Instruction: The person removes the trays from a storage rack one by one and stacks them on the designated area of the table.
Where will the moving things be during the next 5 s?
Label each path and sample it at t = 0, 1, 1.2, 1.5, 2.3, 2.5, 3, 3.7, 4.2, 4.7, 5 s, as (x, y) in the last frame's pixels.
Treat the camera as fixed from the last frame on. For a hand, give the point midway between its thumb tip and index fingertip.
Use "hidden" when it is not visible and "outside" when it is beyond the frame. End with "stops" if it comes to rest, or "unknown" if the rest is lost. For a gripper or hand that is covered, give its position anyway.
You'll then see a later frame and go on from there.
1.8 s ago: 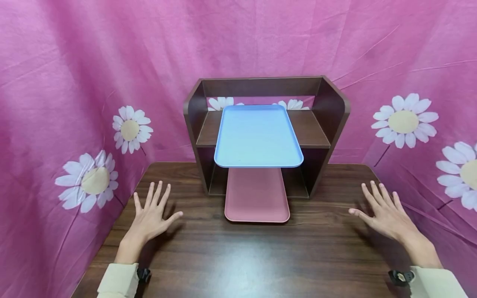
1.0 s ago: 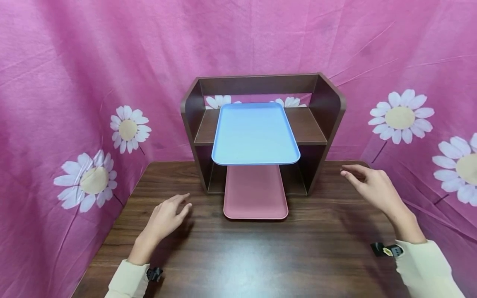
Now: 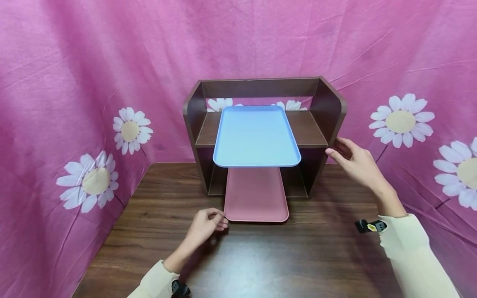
left hand: (228, 218) (247, 225) (251, 227) (253, 226) (254, 219) (254, 218) (246, 213) (241, 211) (237, 207) (233, 207) (229, 204)
right hand: (338, 144) (327, 143) stops

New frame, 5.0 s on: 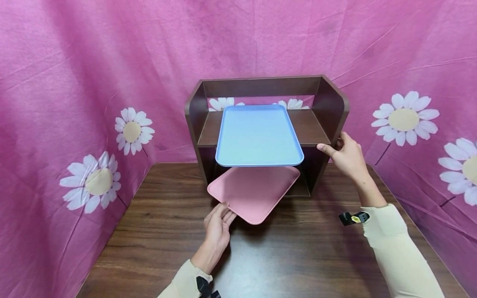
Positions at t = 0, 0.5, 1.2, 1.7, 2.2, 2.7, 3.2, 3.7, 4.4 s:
pink tray: (255, 186) (255, 186) (256, 188) (258, 190) (260, 194) (263, 197) (262, 201) (260, 206) (260, 216)
left hand: (231, 204) (226, 199) (219, 197) (217, 197) (216, 196) (216, 198) (213, 201) (211, 204) (210, 211)

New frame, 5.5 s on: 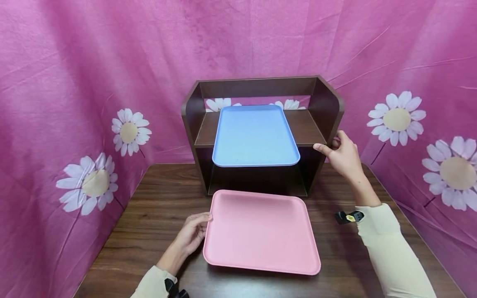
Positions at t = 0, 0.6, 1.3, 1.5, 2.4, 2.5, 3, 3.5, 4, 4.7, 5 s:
left hand: (215, 220) (217, 223) (219, 223) (218, 226) (218, 230) (218, 230) (217, 230) (213, 217) (219, 193) (236, 176) (239, 171)

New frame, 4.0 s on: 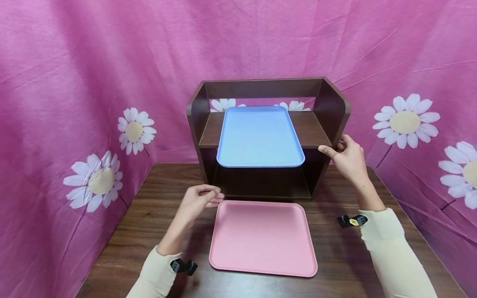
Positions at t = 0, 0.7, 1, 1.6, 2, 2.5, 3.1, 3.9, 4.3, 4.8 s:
left hand: (222, 193) (240, 177) (243, 172) (248, 165) (247, 160) (241, 159) (240, 159) (236, 159) (232, 159) (225, 160)

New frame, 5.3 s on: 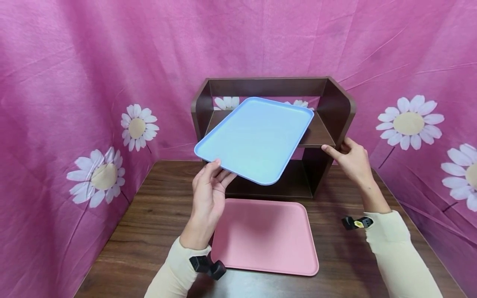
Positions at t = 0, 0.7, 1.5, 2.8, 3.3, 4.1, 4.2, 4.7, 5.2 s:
light blue tray: (259, 137) (262, 140) (272, 151) (275, 179) (275, 200) (267, 211) (266, 213) (264, 220) (264, 227)
left hand: (223, 160) (217, 161) (210, 158) (209, 170) (212, 182) (213, 196) (213, 198) (214, 205) (217, 213)
right hand: (337, 145) (337, 146) (347, 150) (340, 145) (337, 146) stops

